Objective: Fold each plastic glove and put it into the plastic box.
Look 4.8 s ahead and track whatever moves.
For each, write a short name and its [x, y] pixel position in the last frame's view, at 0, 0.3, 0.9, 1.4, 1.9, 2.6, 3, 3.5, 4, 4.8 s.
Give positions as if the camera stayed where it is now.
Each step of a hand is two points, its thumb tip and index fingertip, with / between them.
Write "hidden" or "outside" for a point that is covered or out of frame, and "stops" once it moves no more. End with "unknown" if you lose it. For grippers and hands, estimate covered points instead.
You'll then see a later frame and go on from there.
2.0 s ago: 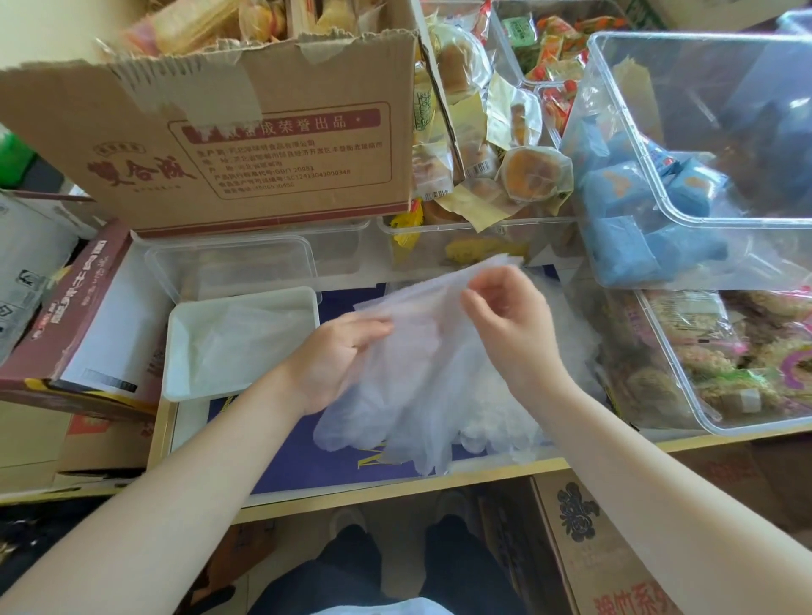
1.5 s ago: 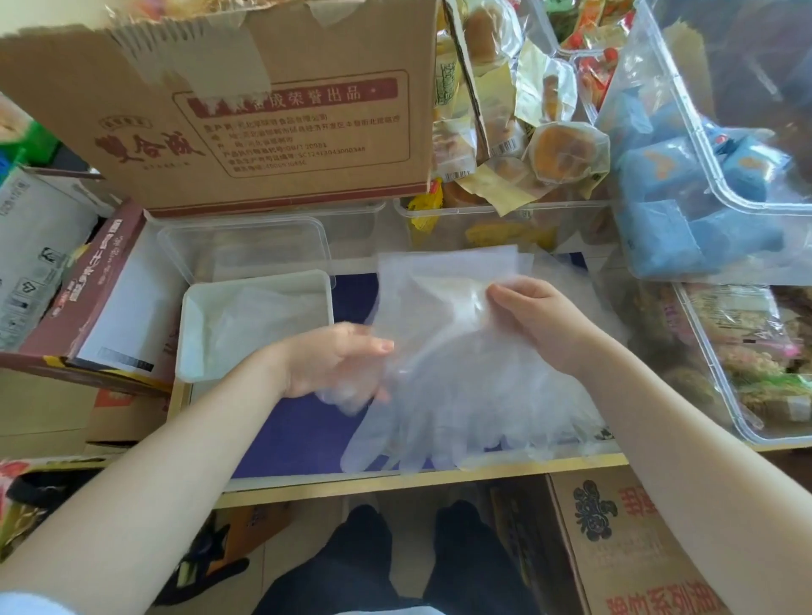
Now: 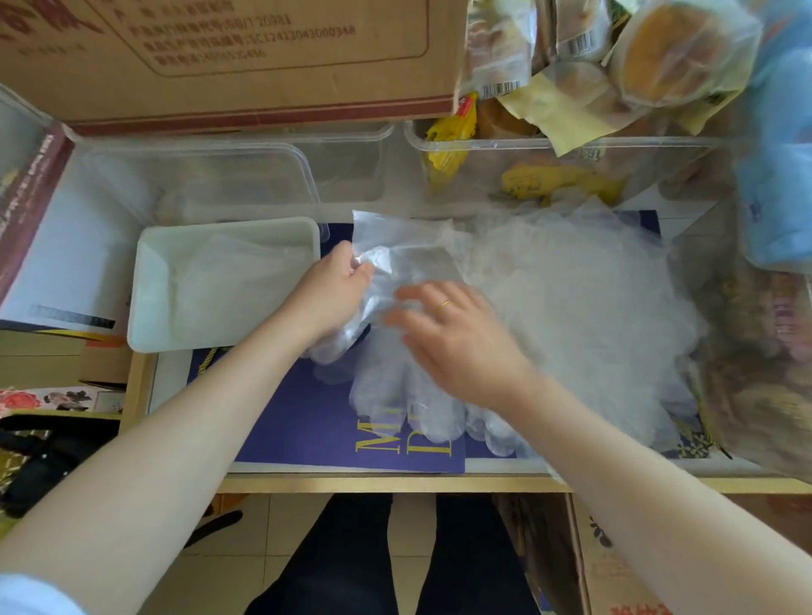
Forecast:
clear plastic glove: [403, 304] [394, 289] [396, 308] [430, 299] [441, 285] [433, 306] [426, 281] [409, 315] [420, 330] [371, 338]
left hand: [366, 255]/[357, 269] [360, 254]/[346, 267] [373, 256]/[362, 266] [389, 267]/[399, 262] [381, 250]/[403, 236] [386, 307]/[395, 316] [367, 290]/[374, 296] [385, 286]/[380, 270] [391, 286]/[358, 223] [333, 272]/[340, 272]
right hand: [414, 330]/[391, 312] [390, 358]/[378, 356] [414, 377]/[379, 343] [472, 286]/[469, 295] [472, 310]/[469, 309] [477, 309]/[473, 298] [463, 313]/[459, 309] [472, 314]/[456, 336] [436, 300]/[450, 314] [394, 319]/[403, 318]

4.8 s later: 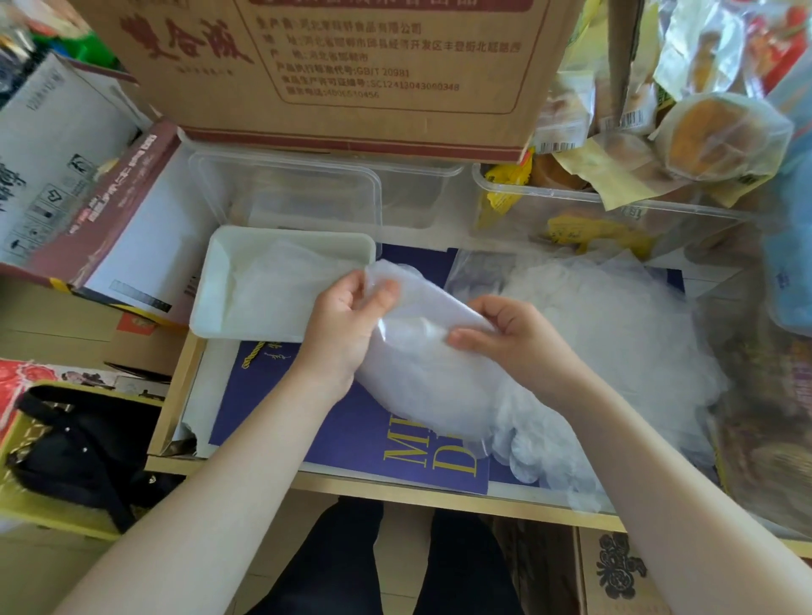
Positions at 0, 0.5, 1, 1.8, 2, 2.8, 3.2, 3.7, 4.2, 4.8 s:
clear plastic glove: [425, 349] [279, 289] [300, 290] [315, 296] [328, 290] [289, 288] stops
clear plastic glove: hidden hidden hidden hidden hidden [566, 346] [594, 385] [547, 368] [452, 376] [405, 377]
left hand: [399, 284]/[400, 286] [219, 235]/[224, 255] [250, 279]/[258, 244] [300, 320]/[289, 255] [291, 293]/[280, 268] [588, 313]/[565, 299] [585, 323]/[601, 323] [507, 321]/[507, 330] [435, 306]/[442, 321] [427, 304]/[430, 325]
right hand: [445, 334]/[455, 334] [328, 275]/[339, 250] [362, 284]/[360, 262] [340, 295]/[344, 297] [397, 282]/[392, 279] [594, 337]/[590, 340] [624, 341]/[641, 306] [585, 303]/[587, 313] [514, 331]/[549, 301] [575, 304]/[563, 309]

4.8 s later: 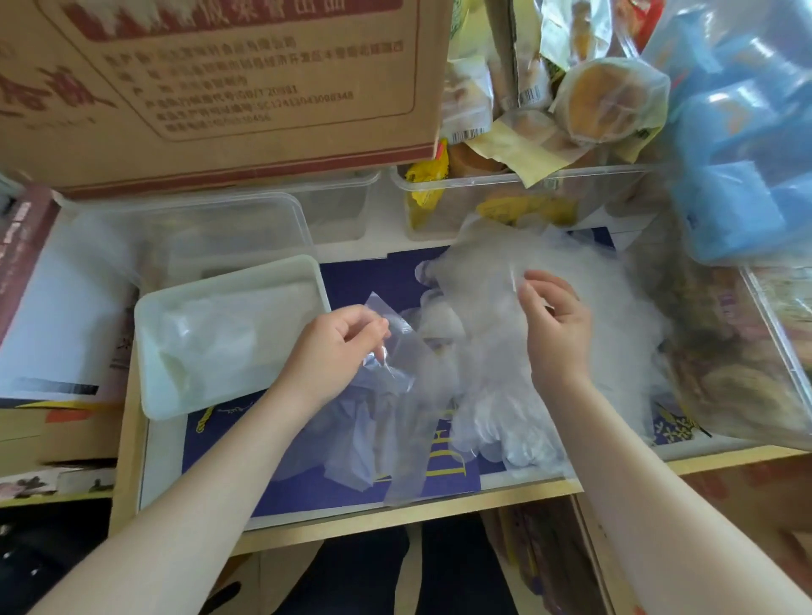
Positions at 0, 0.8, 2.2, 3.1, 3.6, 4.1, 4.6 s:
clear plastic glove: [374, 399] [439, 385] [432, 378] [461, 395] [433, 387] [424, 273] [418, 330]
clear plastic glove: [495, 317] [523, 393] hidden [554, 395] [565, 387] [576, 338] hidden
left hand: [379, 319]/[387, 341] [385, 298]/[413, 317] [404, 275]/[420, 310] [469, 348]/[425, 303] [431, 327]/[427, 330] [376, 252]/[415, 240] [436, 299]/[437, 278]
right hand: [522, 285]/[511, 293] [561, 355]/[546, 362] [497, 297]/[501, 308] [612, 341]/[608, 344] [627, 339]/[621, 341] [560, 283]/[575, 314] [420, 310]/[376, 281]

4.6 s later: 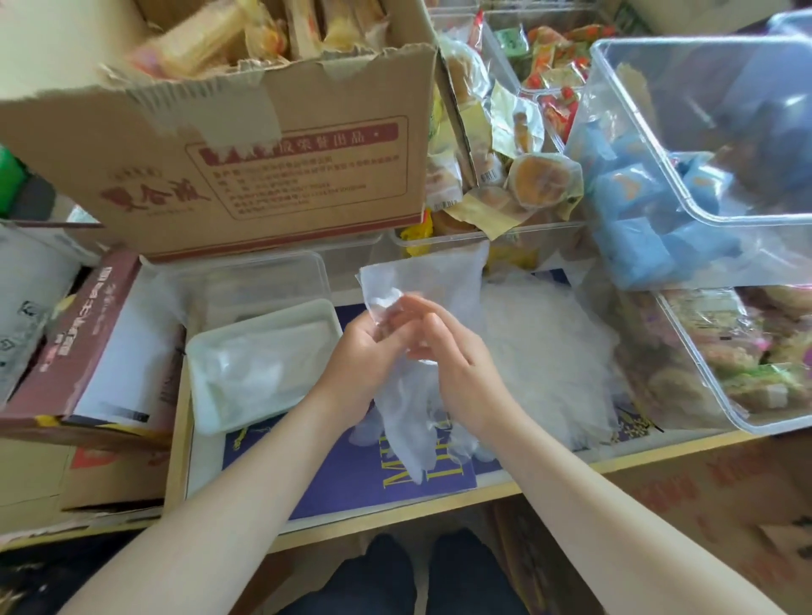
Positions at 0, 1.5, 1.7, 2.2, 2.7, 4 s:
clear plastic glove: [419, 336] [404, 324] [409, 320] [412, 304] [428, 323] [414, 346]
left hand: [429, 314]/[429, 303] [357, 329]/[363, 330] [369, 338]/[370, 326] [364, 288]/[376, 294] [364, 247]/[392, 271] [420, 329]/[431, 307]
right hand: [419, 319]/[388, 304] [475, 245]/[474, 295] [464, 265]/[465, 273] [460, 260]/[470, 282] [472, 253]/[462, 276] [400, 274]/[405, 321]

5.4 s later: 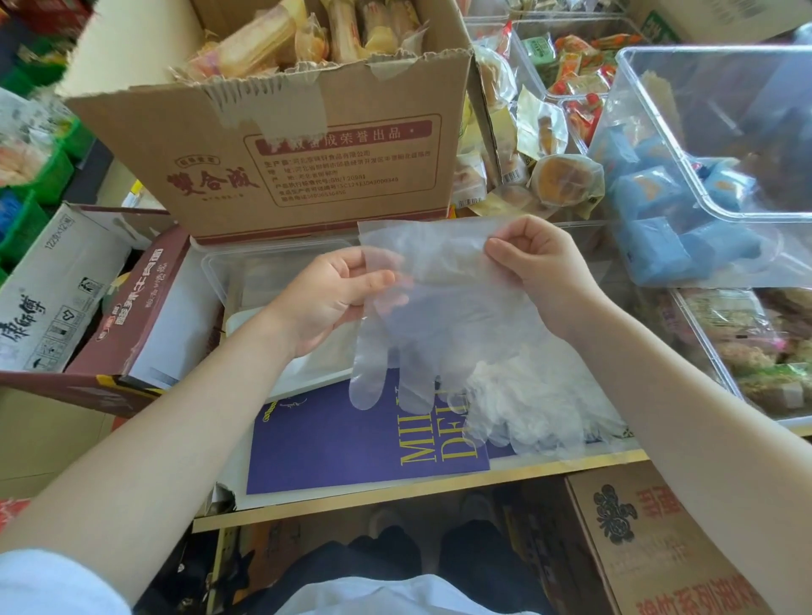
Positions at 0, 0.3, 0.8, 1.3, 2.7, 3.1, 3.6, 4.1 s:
clear plastic glove: [438, 304] [455, 309] [455, 351] [438, 364] [426, 402] [418, 399] [411, 397] [408, 403]
clear plastic glove: hidden hidden hidden hidden [514, 418] [444, 401] [417, 403] hidden
left hand: [395, 278]/[404, 265] [393, 340]/[394, 339] [395, 388]/[405, 383] [382, 391]/[385, 393] [543, 419]/[501, 366] [412, 384]/[429, 403] [381, 394]/[364, 371] [372, 404]/[360, 385]
right hand: [484, 245]/[493, 245] [503, 248]/[522, 229] [491, 295]/[493, 299] [478, 308]/[474, 310] [489, 366]/[486, 390] [464, 344]/[460, 331] [431, 341]/[433, 341] [412, 341]/[409, 335]

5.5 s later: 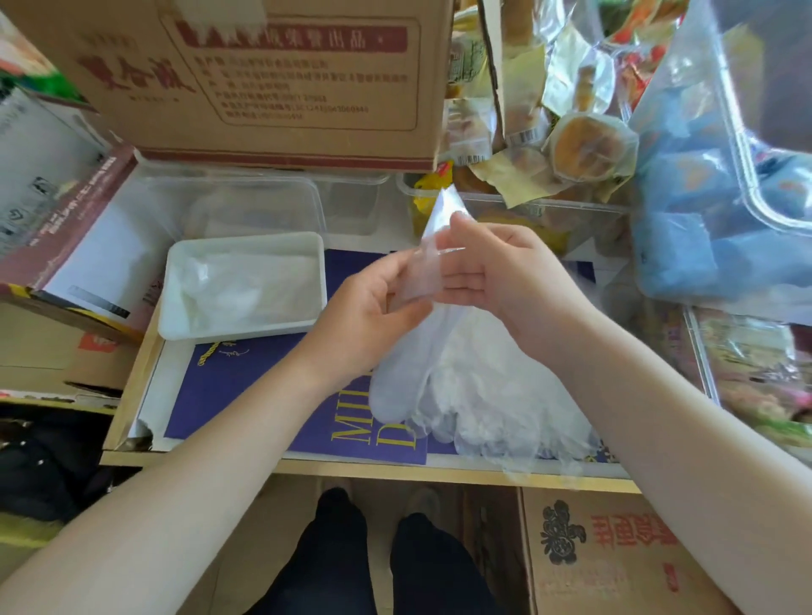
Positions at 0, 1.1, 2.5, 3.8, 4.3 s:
clear plastic glove: [419, 317] [392, 378] [417, 360] [373, 308] [343, 338]
left hand: [435, 303]/[440, 251] [367, 316]/[379, 330] [383, 303]/[399, 313] [356, 264]/[382, 268] [377, 349]/[394, 296]
right hand: [444, 220]/[425, 248] [496, 337]/[527, 307] [502, 284]/[501, 293] [446, 283]/[415, 292] [410, 293]/[373, 305]

